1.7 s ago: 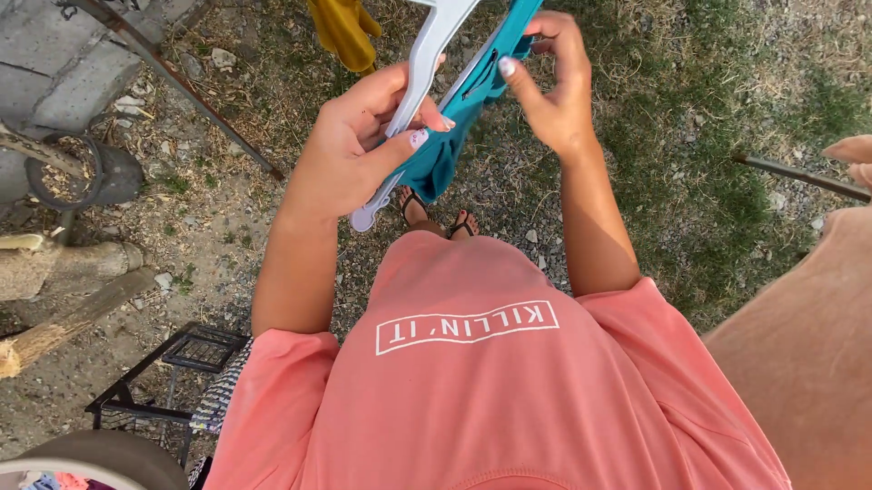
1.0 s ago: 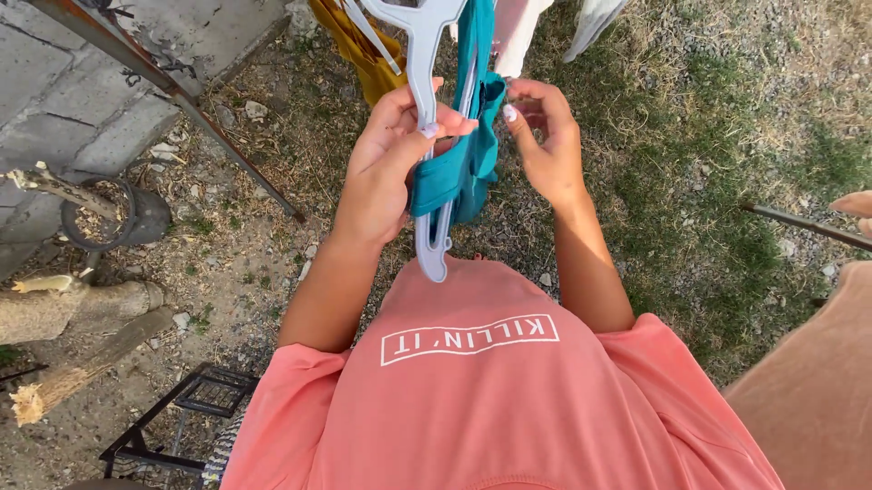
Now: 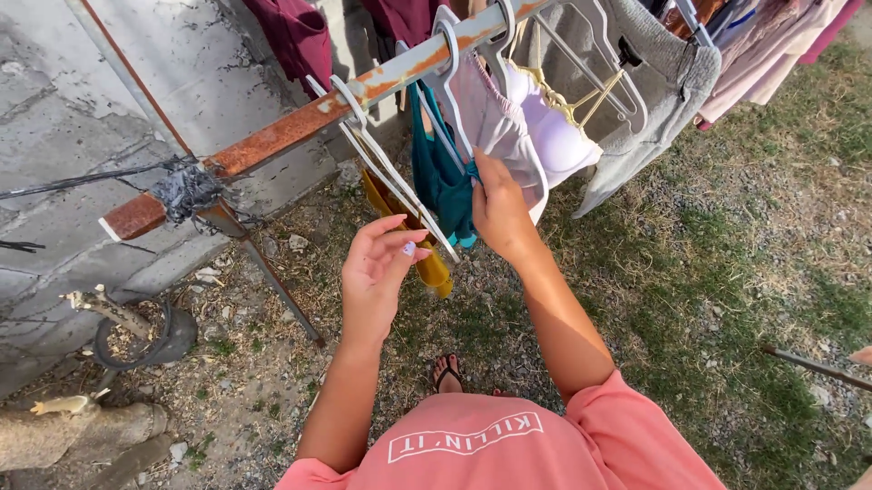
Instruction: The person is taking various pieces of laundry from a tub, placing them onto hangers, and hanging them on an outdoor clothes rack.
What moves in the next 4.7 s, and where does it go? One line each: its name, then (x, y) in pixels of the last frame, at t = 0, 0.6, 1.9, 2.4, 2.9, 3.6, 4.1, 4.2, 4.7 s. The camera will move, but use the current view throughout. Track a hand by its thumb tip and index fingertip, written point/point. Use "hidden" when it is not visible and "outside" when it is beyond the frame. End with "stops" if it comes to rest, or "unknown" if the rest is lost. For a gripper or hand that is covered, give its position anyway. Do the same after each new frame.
teal top: (441, 177) (471, 178) (471, 178) hidden hidden hidden hidden hidden hidden
pale blue plastic hanger: (443, 88) (477, 183) hidden hidden hidden hidden hidden hidden hidden
left hand: (411, 250)/(403, 219) (404, 421)/(390, 405) outside outside outside outside outside outside outside
right hand: (479, 180)/(472, 147) (448, 347)/(428, 351) outside outside outside outside outside outside outside

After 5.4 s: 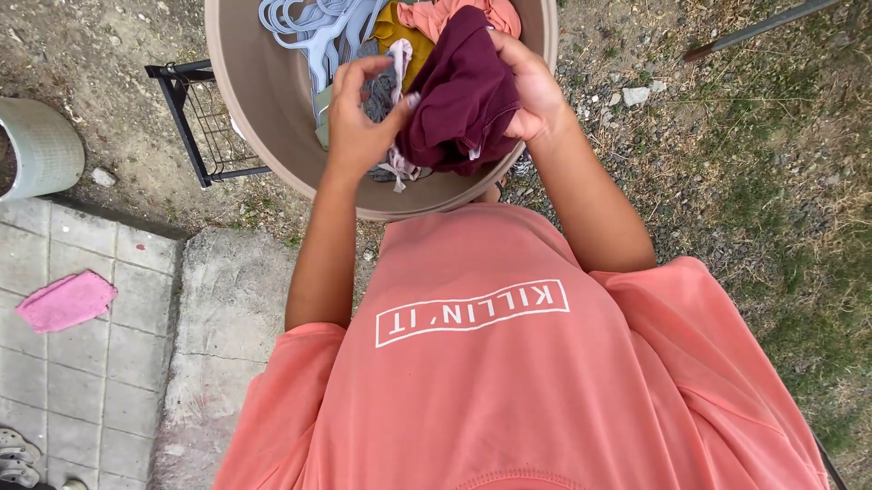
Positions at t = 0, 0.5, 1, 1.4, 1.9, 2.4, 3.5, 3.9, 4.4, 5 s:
maroon shorts: (461, 95) (465, 85) (391, 108) (343, 122) (427, 91) (447, 139) (465, 82) (402, 101) (401, 75) (391, 82)
left hand: (404, 96)/(389, 77) (402, 67)/(406, 76) (306, 70)/(321, 59) (157, 87)/(181, 76) (441, 140)/(428, 111) (416, 127)/(406, 142) (375, 154)/(375, 99) (298, 107)/(277, 45) (271, 145)/(300, 94) (324, 71)/(306, 72)
right hand: (480, 38)/(460, 52) (516, 26)/(513, 20) (515, 98)/(502, 80) (512, 78)/(500, 87) (442, 127)/(423, 45) (520, 68)/(510, 56) (612, 3)/(617, 25) (554, 88)/(532, 54) (533, 96)/(516, 74) (454, 122)/(437, 127)

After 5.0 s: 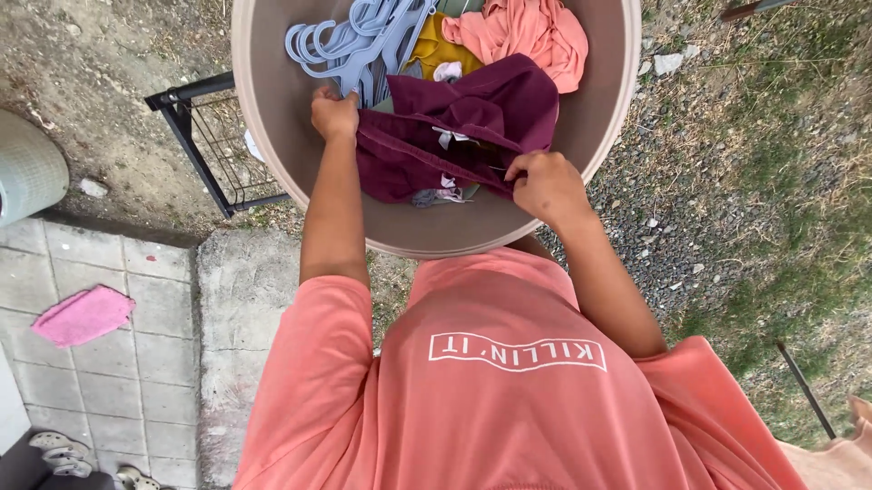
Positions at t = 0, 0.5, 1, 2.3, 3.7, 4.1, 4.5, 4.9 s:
maroon shorts: (456, 133) (456, 128) (482, 140) (852, 334) outside outside outside outside
light blue plastic hanger: (365, 54) (355, 58) (450, 131) outside outside outside outside outside
left hand: (354, 91)/(332, 91) (350, 101)/(335, 103) (368, 140)/(370, 135) (811, 295)/outside outside outside outside outside
right hand: (531, 180)/(508, 181) (522, 176)/(504, 175) (595, 157)/(581, 114) outside outside outside outside outside

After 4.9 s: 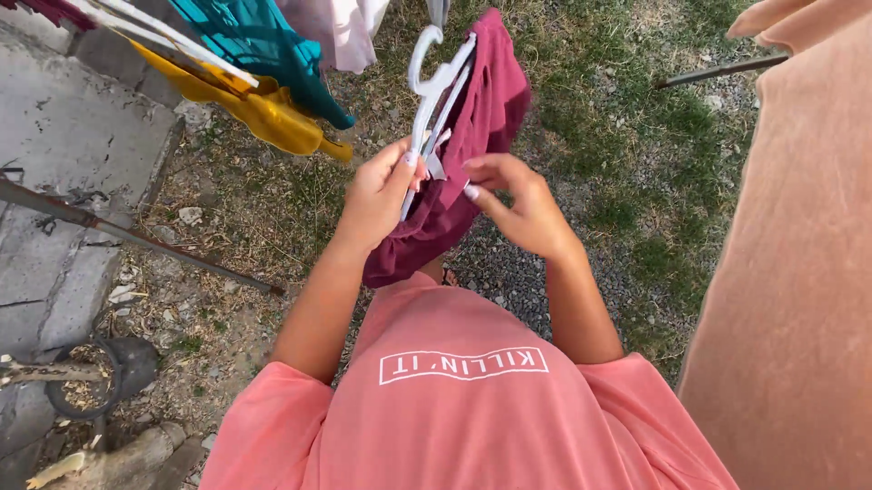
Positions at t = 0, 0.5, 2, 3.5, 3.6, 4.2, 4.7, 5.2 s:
maroon shorts: (456, 157) outside outside outside stops
light blue plastic hanger: (433, 106) outside outside outside stops
left hand: (412, 155)/(431, 150) outside outside outside outside outside outside outside
right hand: (471, 189)/(466, 162) (487, 8)/outside outside outside outside outside outside outside

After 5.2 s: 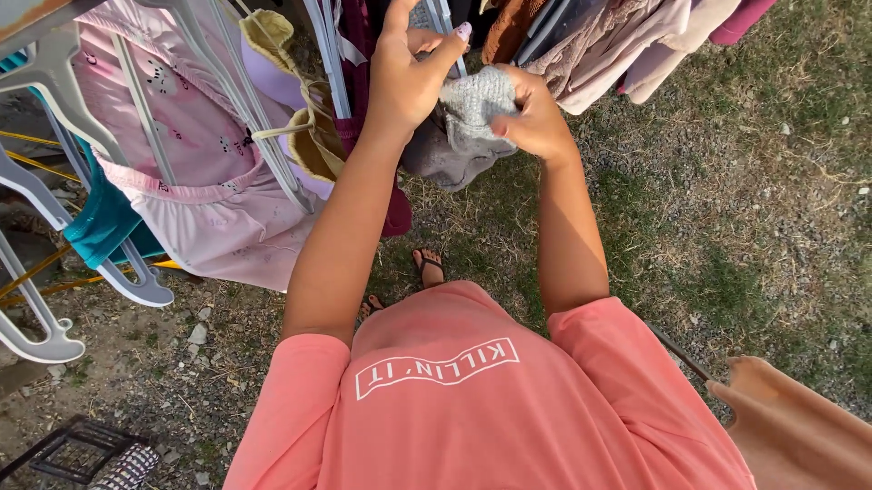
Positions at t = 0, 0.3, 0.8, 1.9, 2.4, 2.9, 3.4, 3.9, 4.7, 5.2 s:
gray knit pants: (466, 125) (476, 135) (483, 96) (463, 79) (458, 72) (453, 97) (452, 105) (449, 97) (152, 407) hidden
blue-gray plastic hanger: (447, 34) (457, 43) outside outside outside (450, 9) hidden hidden hidden hidden
left hand: (457, 31)/outside outside outside (436, 12)/outside (444, 40)/(456, 11) (436, 59)/(447, 24) (439, 64)/(444, 27) (437, 94)/(430, 39) (30, 489)/(9, 485) outside
right hand: (494, 111)/(477, 97) (481, 124)/(516, 116) (505, 11)/(495, 10) (476, 4)/(471, 15) (472, 35)/(467, 2) (461, 43)/(464, 27) (459, 45)/(458, 24) (464, 32)/(471, 21) (20, 461)/outside outside

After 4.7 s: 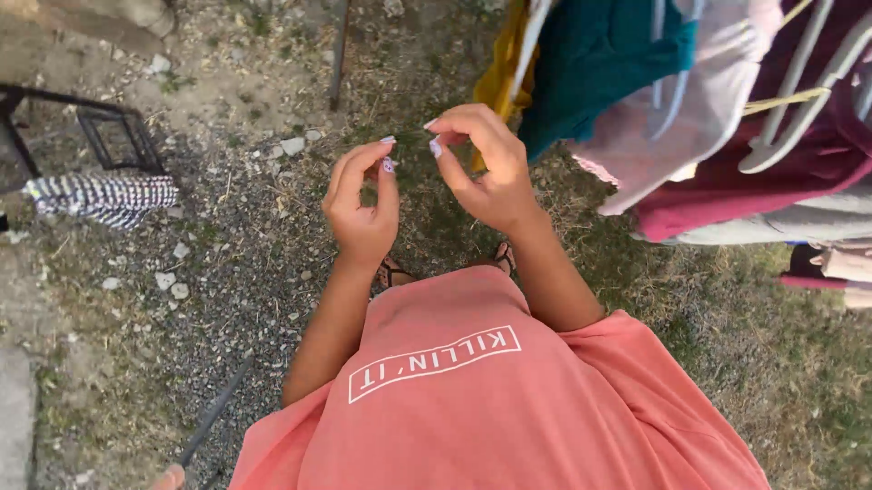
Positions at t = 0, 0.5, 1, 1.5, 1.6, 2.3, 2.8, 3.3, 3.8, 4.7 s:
left hand: (382, 162)/(389, 146) (109, 297)/(78, 290) outside outside outside outside outside outside outside outside
right hand: (446, 140)/(436, 126) (153, 216)/(126, 211) outside outside outside outside outside outside outside outside

